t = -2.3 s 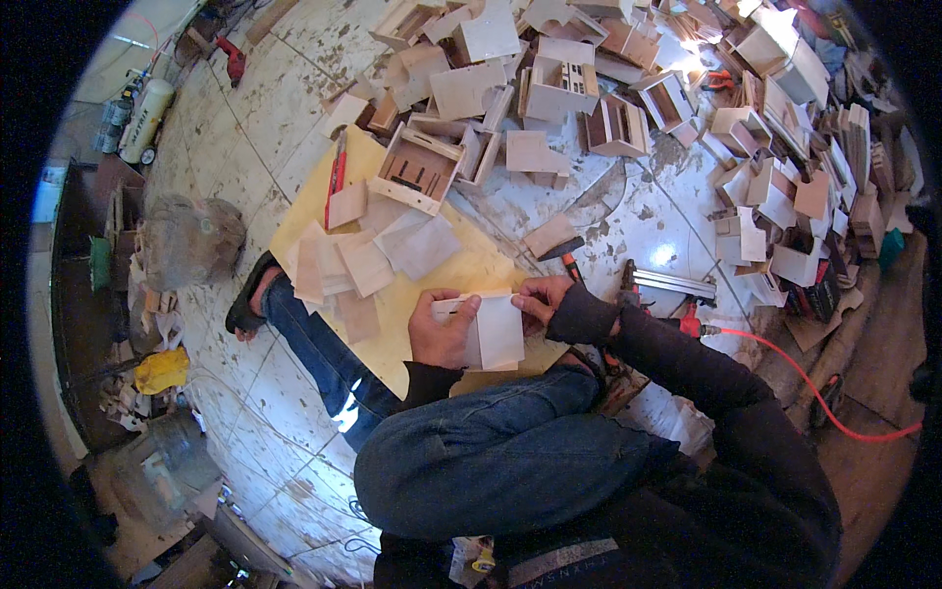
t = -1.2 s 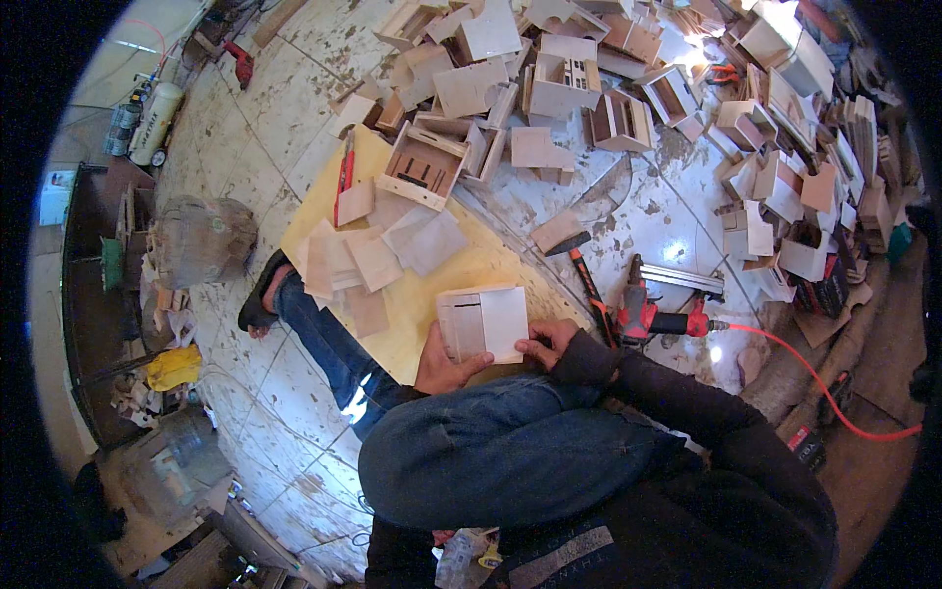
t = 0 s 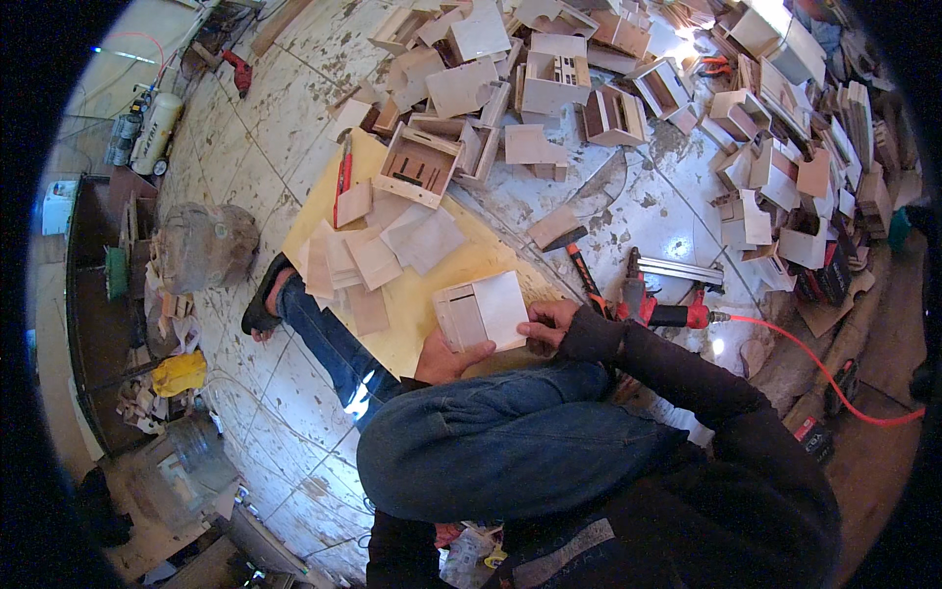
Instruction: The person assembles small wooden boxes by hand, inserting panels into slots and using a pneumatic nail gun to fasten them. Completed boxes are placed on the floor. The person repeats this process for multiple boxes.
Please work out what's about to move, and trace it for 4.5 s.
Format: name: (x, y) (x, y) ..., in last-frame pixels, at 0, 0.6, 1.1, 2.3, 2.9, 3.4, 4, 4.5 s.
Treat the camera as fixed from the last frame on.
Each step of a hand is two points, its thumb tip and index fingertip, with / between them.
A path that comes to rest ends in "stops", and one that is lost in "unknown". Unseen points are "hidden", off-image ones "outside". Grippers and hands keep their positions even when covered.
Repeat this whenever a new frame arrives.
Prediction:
small wooden box with slot and pale panel: (481, 314) (485, 312) (487, 317) (496, 283) (496, 282) (495, 287) (489, 292) (522, 297)
red pneumatic nail gun: (658, 302) (658, 302) (658, 302) (590, 322) (582, 316) (637, 299) (657, 299) (660, 307)
left hand: (492, 347)/(476, 317) (477, 287)/(457, 271) (488, 289)/(445, 269) (504, 276)/(462, 240) (506, 277)/(463, 238) (514, 293)/(447, 233) (499, 290)/(438, 236) (500, 277)/(475, 247)
right hand: (521, 329)/(534, 335) (513, 286)/(525, 301) (520, 293)/(530, 291) (613, 354)/(596, 326) (614, 353)/(596, 313) (650, 326)/(646, 277) (648, 319)/(647, 287) (545, 283)/(542, 281)

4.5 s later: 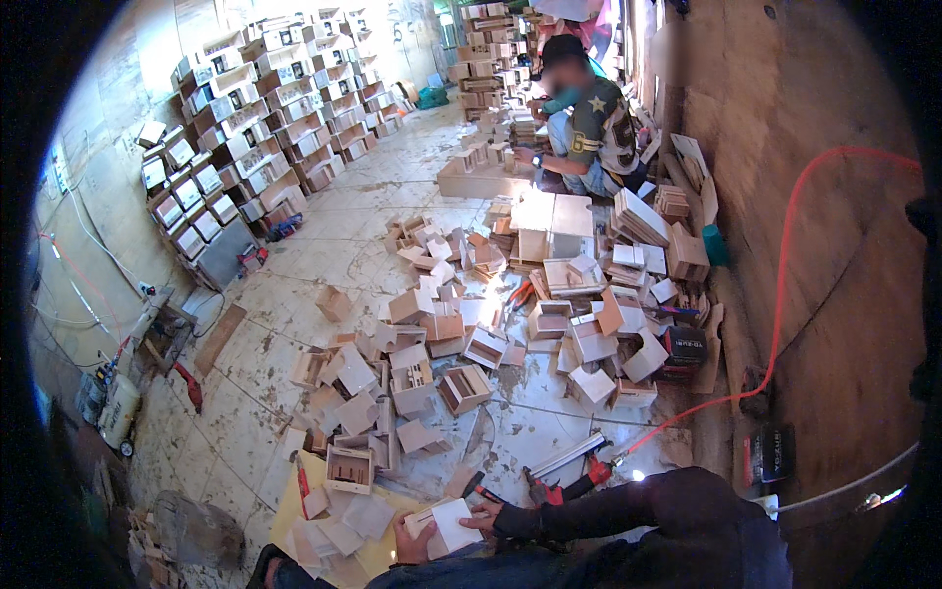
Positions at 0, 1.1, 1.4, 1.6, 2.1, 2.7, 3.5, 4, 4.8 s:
small wooden box with slot and pale panel: (446, 527) (593, 369) stops
small open-sided wooden box: (486, 348) (486, 348) (486, 348) (482, 345) (435, 521) (416, 544) (432, 539) stops
thin pale plywood panel: (371, 518) (371, 518) (371, 518) (371, 518) (372, 512) (374, 520) (454, 522) (456, 536) (449, 540)
left hand: (432, 524)/(410, 512) (415, 562)/(407, 550) (411, 572)/(409, 564) (413, 564)/(403, 558) (391, 530)/(376, 524) (372, 536)/(363, 529) (419, 541)/(413, 546) (439, 539)/(426, 534) (455, 566)/(420, 536)
right hand: (463, 515)/(468, 517) (534, 410)/(542, 393) (494, 375)/(500, 367) (491, 362)/(501, 365) (481, 499)/(470, 497) (447, 526)/(430, 520) (472, 513)/(472, 503) (473, 532)/(478, 536) (467, 539)/(480, 543)

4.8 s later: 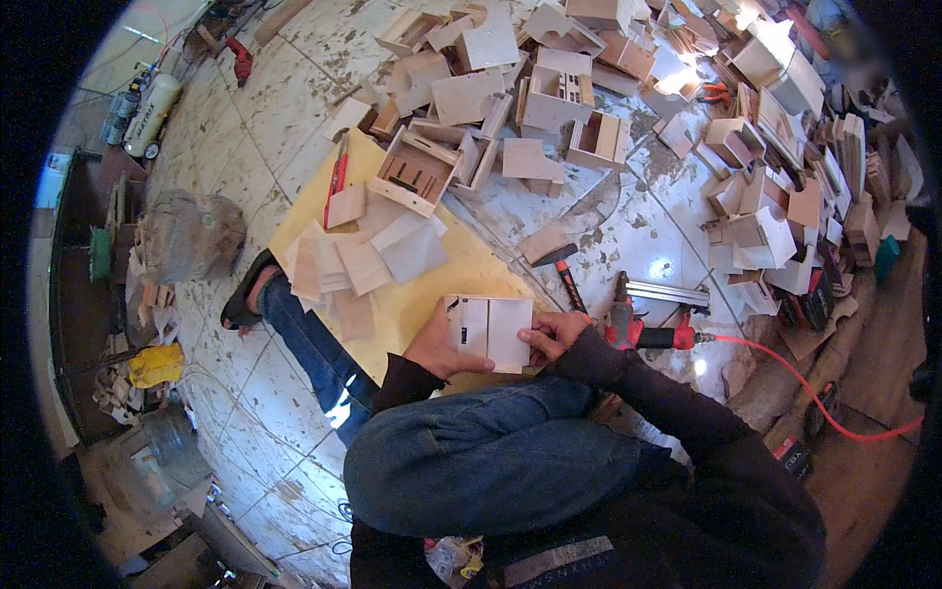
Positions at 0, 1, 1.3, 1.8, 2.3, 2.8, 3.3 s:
small open-sided wooden box: (489, 333) (489, 332) (485, 331) (487, 305) stops
red pneumatic nail gun: (640, 322) (640, 322) (640, 322) (638, 324) (628, 320) (578, 329) (632, 313)
thin pale plywood panel: (509, 334) (503, 332) (501, 332) (504, 308) stops
left hand: (492, 366)/(467, 300) (485, 304)/(463, 280) (475, 302)/(446, 275) (500, 313)/(446, 267) (502, 307)/(449, 263) (501, 305)/(454, 259) (510, 310)/(447, 251)
right hand: (523, 333)/(531, 344) (515, 313)/(533, 327) (525, 309)/(538, 315) (648, 344)/(645, 308) (624, 342)/(618, 321) (601, 362)/(585, 340) (641, 340)/(644, 290)

